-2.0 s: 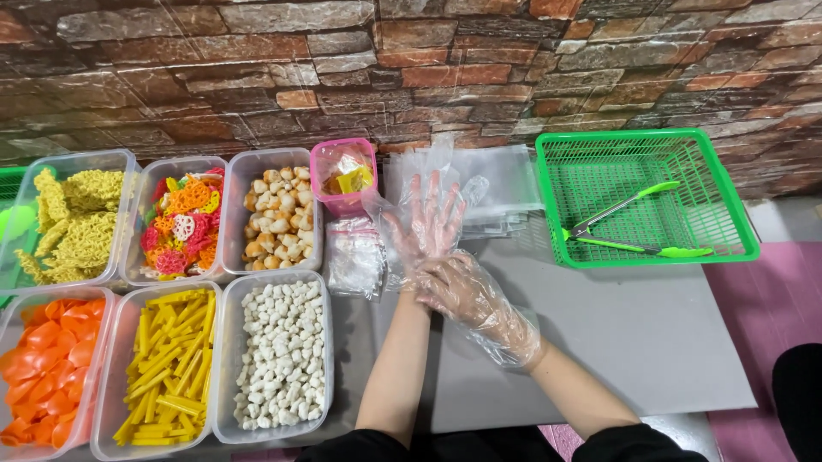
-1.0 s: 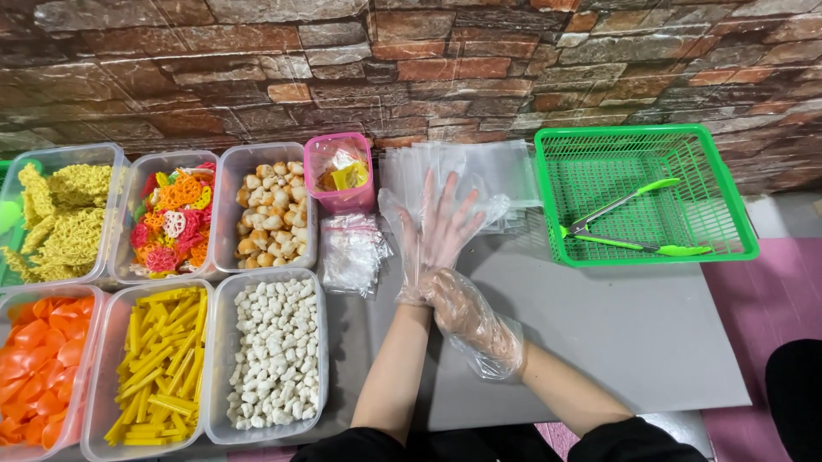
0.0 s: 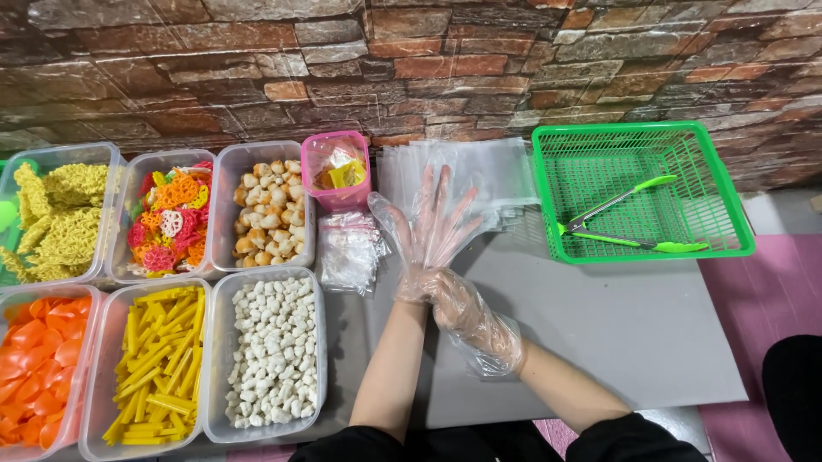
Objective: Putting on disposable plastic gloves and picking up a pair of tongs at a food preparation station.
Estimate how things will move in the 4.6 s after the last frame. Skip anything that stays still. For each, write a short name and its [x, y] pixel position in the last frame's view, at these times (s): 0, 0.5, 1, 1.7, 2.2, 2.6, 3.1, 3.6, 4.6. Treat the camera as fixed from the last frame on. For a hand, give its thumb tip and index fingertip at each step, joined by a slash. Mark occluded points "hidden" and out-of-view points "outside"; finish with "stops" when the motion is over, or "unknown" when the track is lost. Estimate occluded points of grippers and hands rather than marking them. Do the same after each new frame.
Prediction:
left hand: [383, 207]/[427, 168] [376, 209]/[420, 168] [387, 203]/[439, 168] [378, 209]/[428, 169] [375, 200]/[409, 164] [392, 192]/[433, 157] [456, 208]/[435, 174] [456, 212]/[444, 176] [439, 205]/[419, 173]
right hand: [422, 285]/[418, 290] [413, 302]/[412, 302] [399, 323]/[406, 275] [445, 273]/[431, 273] [422, 301]/[411, 294] [446, 293]/[436, 289] [446, 265]/[448, 239] [435, 263]/[429, 241] [397, 337]/[409, 330]

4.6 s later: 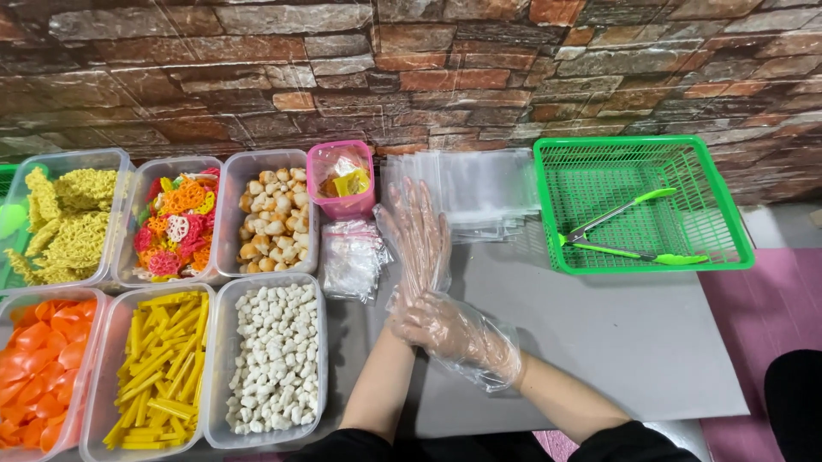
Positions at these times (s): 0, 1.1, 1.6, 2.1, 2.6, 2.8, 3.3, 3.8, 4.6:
left hand: [442, 213]/[424, 181] [486, 238]/[468, 199] [481, 237]/[464, 200] [388, 192]/[424, 163] [394, 196]/[436, 165] [389, 196]/[442, 162] [399, 207]/[471, 185] [406, 214]/[481, 200] [367, 205]/[424, 178]
right hand: [399, 343]/[411, 336] [423, 288]/[412, 272] [423, 327]/[414, 308] [459, 263]/[454, 264] [453, 258]/[454, 269] [446, 263]/[451, 278] [454, 249]/[455, 264] [461, 251]/[457, 251] [414, 309]/[435, 255]

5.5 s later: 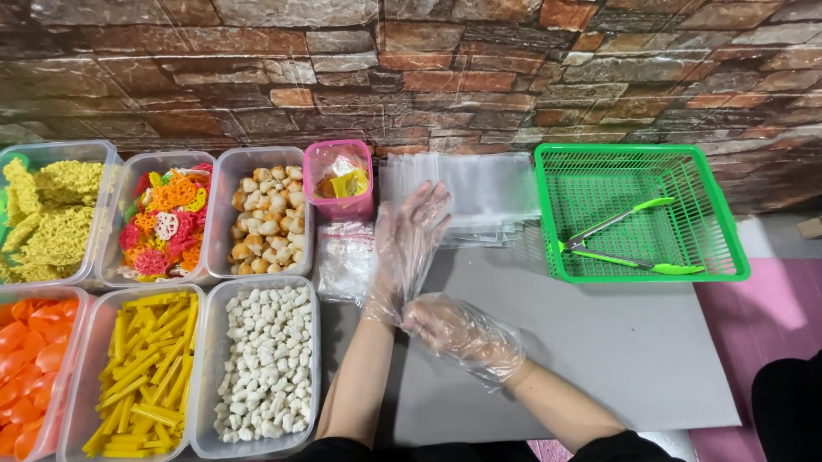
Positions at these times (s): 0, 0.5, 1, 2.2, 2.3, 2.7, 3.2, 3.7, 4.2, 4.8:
left hand: [386, 204]/[428, 179] [466, 223]/[465, 188] [469, 227]/[465, 191] [454, 216]/[438, 180] [454, 216]/[437, 182] [453, 217]/[437, 183] [446, 218]/[438, 185] [452, 223]/[451, 197] [508, 299]/[510, 247] [505, 254]/[497, 261]
right hand: [402, 323]/[411, 326] [443, 272]/[449, 259] [427, 281]/[417, 270] [424, 312]/[418, 278] [436, 304]/[424, 279] [435, 307]/[425, 293] [453, 254]/[450, 232] [445, 220]/[454, 183] [438, 213]/[447, 176] [436, 207]/[446, 174]

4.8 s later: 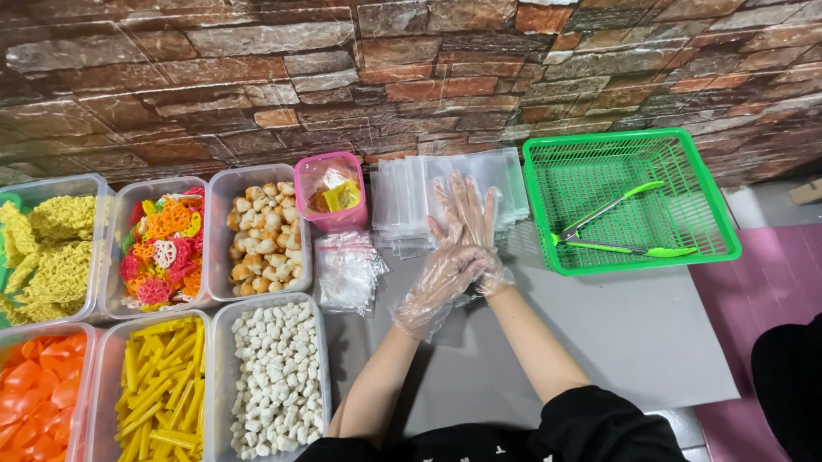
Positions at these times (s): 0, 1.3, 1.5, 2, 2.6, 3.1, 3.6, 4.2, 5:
clear plastic zip bag: [471, 186] [471, 186] [471, 186] [471, 186] [471, 186] [471, 186] [474, 188] [471, 190] [454, 196]
left hand: [498, 258]/[491, 265] [475, 258]/[465, 268] [481, 268]/[471, 276] [451, 233]/[453, 223] [413, 222]/[413, 208] [413, 221]/[418, 212] [412, 220]/[417, 211] [412, 222]/[415, 205] [398, 231]/[396, 210]
right hand: [428, 214]/[435, 181] [447, 207]/[489, 170] [453, 207]/[500, 168] [471, 215]/[458, 199] [434, 228]/[451, 192] [441, 221]/[447, 199] [442, 220]/[444, 203] [454, 209]/[451, 200] [460, 230]/[453, 233]

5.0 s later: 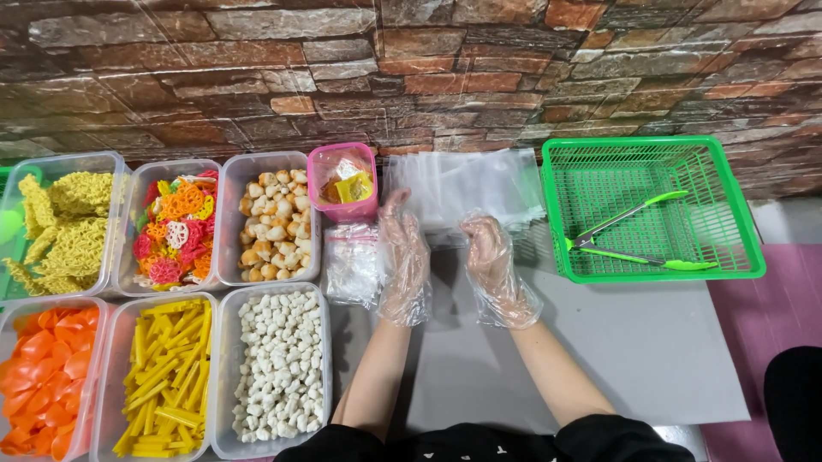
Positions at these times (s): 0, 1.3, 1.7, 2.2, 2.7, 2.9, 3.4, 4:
left hand: [408, 223]/[408, 202] [439, 219]/[432, 218] [430, 214]/[426, 228] [446, 224]/[437, 237] [444, 232]/[440, 238] [447, 231]/[443, 234] [449, 224]/[427, 201] [463, 231]/[435, 206]
right hand: [471, 227]/[464, 229] [480, 226]/[491, 243] [492, 236]/[478, 221] [444, 255]/[442, 229] [453, 249]/[451, 225] [453, 248]/[455, 223] [464, 241]/[459, 219] [472, 242]/[472, 217]

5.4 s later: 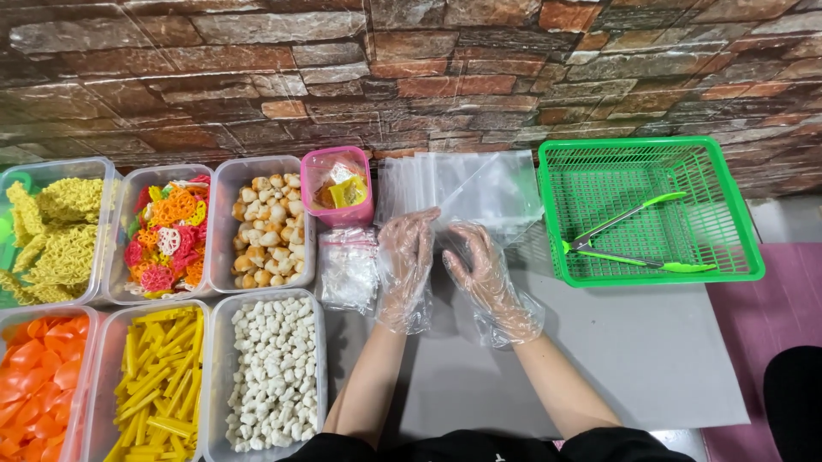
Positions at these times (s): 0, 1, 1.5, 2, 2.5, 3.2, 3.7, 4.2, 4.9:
clear plastic zip bag: [478, 201] [477, 198] [466, 198] [458, 196] [460, 198] [470, 194] [476, 198] stops
left hand: [435, 226]/[436, 227] [434, 222]/[433, 212] [426, 230]/[424, 240] [402, 228]/[403, 247] [399, 226]/[401, 243] [450, 240]/[424, 207] [451, 234]/[427, 206] stops
right hand: [447, 252]/[451, 226] [457, 242]/[452, 223] [453, 248]/[455, 227] [432, 268]/[434, 245] [434, 268]/[433, 249] [449, 250]/[450, 240] [447, 252]/[450, 239] [443, 253]/[450, 232] [444, 253]/[449, 231]

